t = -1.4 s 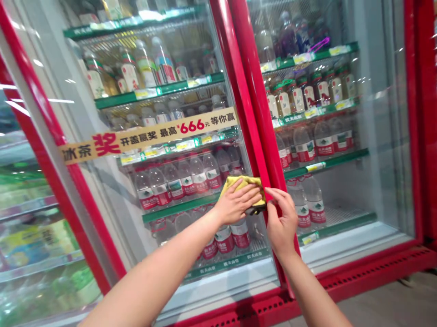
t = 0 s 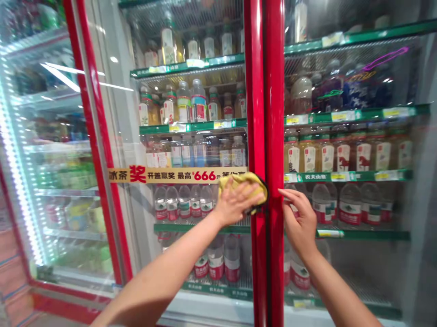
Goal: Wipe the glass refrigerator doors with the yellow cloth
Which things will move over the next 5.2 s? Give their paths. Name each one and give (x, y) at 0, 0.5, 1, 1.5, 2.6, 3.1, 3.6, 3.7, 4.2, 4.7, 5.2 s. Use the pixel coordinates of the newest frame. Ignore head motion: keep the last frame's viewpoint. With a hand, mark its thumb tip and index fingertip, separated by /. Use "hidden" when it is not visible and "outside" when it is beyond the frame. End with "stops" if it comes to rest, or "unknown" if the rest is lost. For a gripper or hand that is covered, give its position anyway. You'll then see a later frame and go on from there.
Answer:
yellow cloth with black trim: (242, 192) (214, 200) (190, 206) (168, 215) (148, 225) (131, 238) (126, 239) (125, 218) (120, 194) (145, 198) (169, 194)
left hand: (247, 210)/(261, 199) (219, 217)/(227, 199) (200, 227)/(206, 206) (181, 233)/(184, 211) (159, 234)/(158, 216) (144, 238)/(138, 227) (140, 230)/(131, 224) (142, 214)/(130, 206) (139, 195)/(127, 184) (163, 205)/(156, 189) (183, 207)/(181, 187)
right hand: (286, 203)/(277, 193) (252, 215)/(241, 202) (242, 223)/(231, 209) (219, 237)/(206, 220) (170, 241)/(155, 224) (169, 243)/(161, 227) (175, 246)/(167, 230) (174, 245)/(166, 228) (185, 236)/(176, 219) (193, 234)/(184, 216) (213, 227)/(205, 212)

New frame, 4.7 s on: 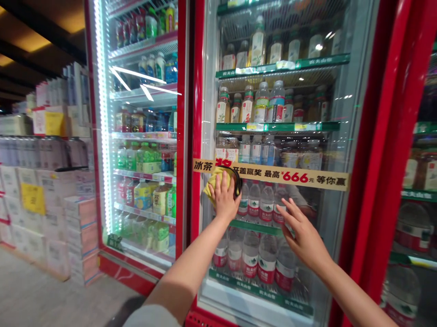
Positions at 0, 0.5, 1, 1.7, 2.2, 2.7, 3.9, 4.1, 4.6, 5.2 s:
yellow cloth with black trim: (223, 183) (246, 182) (262, 181) (278, 197) (299, 195) (307, 198) (328, 196) (329, 174) (321, 161) (295, 153)
left hand: (238, 192)/(233, 176) (258, 197)/(259, 177) (274, 199)/(280, 178) (281, 217)/(303, 201) (300, 216)/(327, 202) (307, 217)/(337, 206) (333, 218)/(358, 201) (333, 195)/(353, 171) (331, 186)/(355, 163) (302, 176)/(321, 156)
right hand: (285, 224)/(274, 206) (301, 221)/(289, 205) (317, 225)/(303, 205) (338, 235)/(316, 217) (355, 238)/(334, 221) (367, 240)/(348, 228) (419, 225)/(394, 209) (411, 220)/(390, 204) (402, 221)/(380, 205) (350, 186)/(334, 170)

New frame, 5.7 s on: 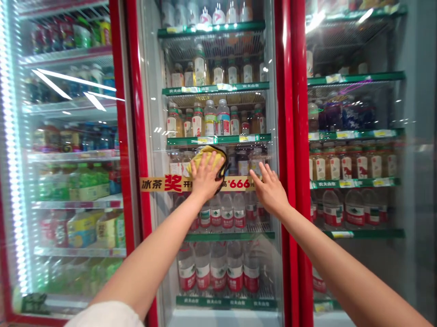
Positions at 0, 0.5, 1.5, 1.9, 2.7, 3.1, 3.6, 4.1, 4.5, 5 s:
yellow cloth with black trim: (208, 163) (189, 171) (151, 183) (148, 164) (181, 178) (202, 158) (228, 151) (242, 153) (258, 159) (270, 126)
left hand: (221, 179)/(223, 161) (206, 183)/(204, 164) (166, 184)/(156, 170) (163, 163)/(151, 151) (194, 190)/(197, 173) (220, 169)/(218, 151) (246, 164)/(247, 144) (259, 166)/(260, 146) (277, 169)/(276, 152) (290, 134)/(289, 117)
right hand: (258, 185)/(250, 171) (239, 192)/(228, 180) (220, 196)/(209, 184) (222, 201)/(208, 184) (220, 202)/(208, 185) (246, 201)/(229, 187) (262, 200)/(244, 187) (284, 191)/(272, 179) (300, 184)/(285, 169) (317, 167)/(305, 151)

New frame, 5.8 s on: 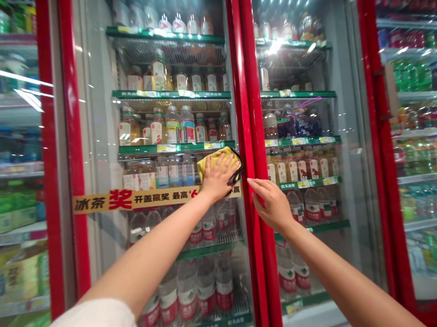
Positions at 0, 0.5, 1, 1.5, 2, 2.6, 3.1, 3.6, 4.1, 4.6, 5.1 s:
yellow cloth with black trim: (219, 167) (198, 168) (169, 176) (139, 184) (84, 182) (77, 180) (88, 167) (121, 159) (150, 146) (191, 140) (211, 139)
left hand: (234, 182)/(240, 163) (212, 184)/(218, 164) (182, 191)/(188, 171) (156, 196)/(157, 176) (105, 190)/(80, 171) (93, 176)/(68, 164) (110, 169)/(94, 155) (141, 163)/(133, 152) (169, 151)/(162, 140) (202, 157)/(207, 131) (222, 156)/(226, 131)
right hand: (255, 193)/(243, 180) (236, 192)/(224, 185) (208, 196)/(198, 190) (172, 209)/(162, 205) (155, 190)/(139, 183) (161, 165)/(149, 167) (178, 169)/(166, 171) (198, 169)/(190, 168) (230, 173)/(218, 171) (237, 158)/(226, 155) (256, 155)/(241, 151)

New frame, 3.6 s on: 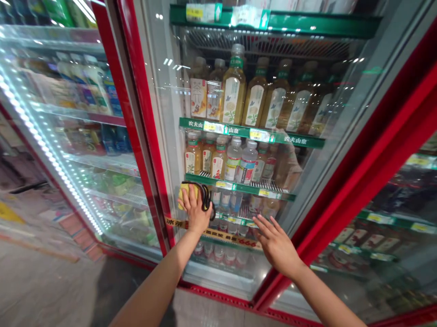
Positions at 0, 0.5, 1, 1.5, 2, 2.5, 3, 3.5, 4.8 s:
yellow cloth with black trim: (195, 198) (218, 195) (256, 196) (275, 198) (286, 213) (286, 222) (283, 232) (291, 184) (268, 201)
left hand: (209, 203)/(202, 189) (234, 202)/(228, 186) (262, 216)/(276, 196) (280, 220)/(297, 201) (285, 223)/(308, 224) (286, 234)/(307, 232) (284, 252)/(303, 244) (301, 202)/(307, 181) (264, 219)/(292, 209)
right hand: (259, 241)/(251, 233) (284, 249)/(273, 238) (297, 249)/(287, 236) (319, 261)/(305, 244) (337, 266)/(320, 248) (343, 270)/(325, 251) (343, 271)/(325, 253) (363, 263)/(346, 246) (313, 236)/(306, 211)

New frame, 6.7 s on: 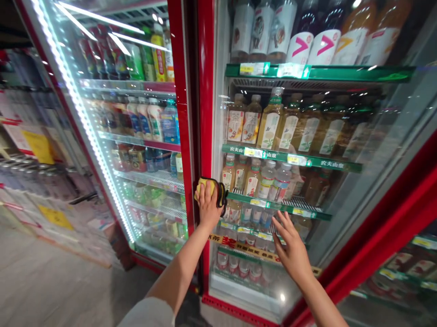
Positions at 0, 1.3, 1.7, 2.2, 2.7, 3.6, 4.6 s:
yellow cloth with black trim: (210, 194) (211, 214) (214, 180) (222, 181) (245, 179) (253, 172) (299, 171)
left hand: (223, 206)/(218, 189) (220, 214)/(211, 203) (228, 187)/(225, 170) (235, 189)/(234, 174) (257, 190)/(258, 172) (268, 176)/(261, 159) (318, 186)/(323, 160)
right hand: (276, 235)/(269, 219) (252, 224)/(240, 208) (246, 204)/(237, 189) (265, 199)/(259, 183) (287, 202)/(285, 185) (316, 206)/(318, 186) (356, 220)/(357, 192)

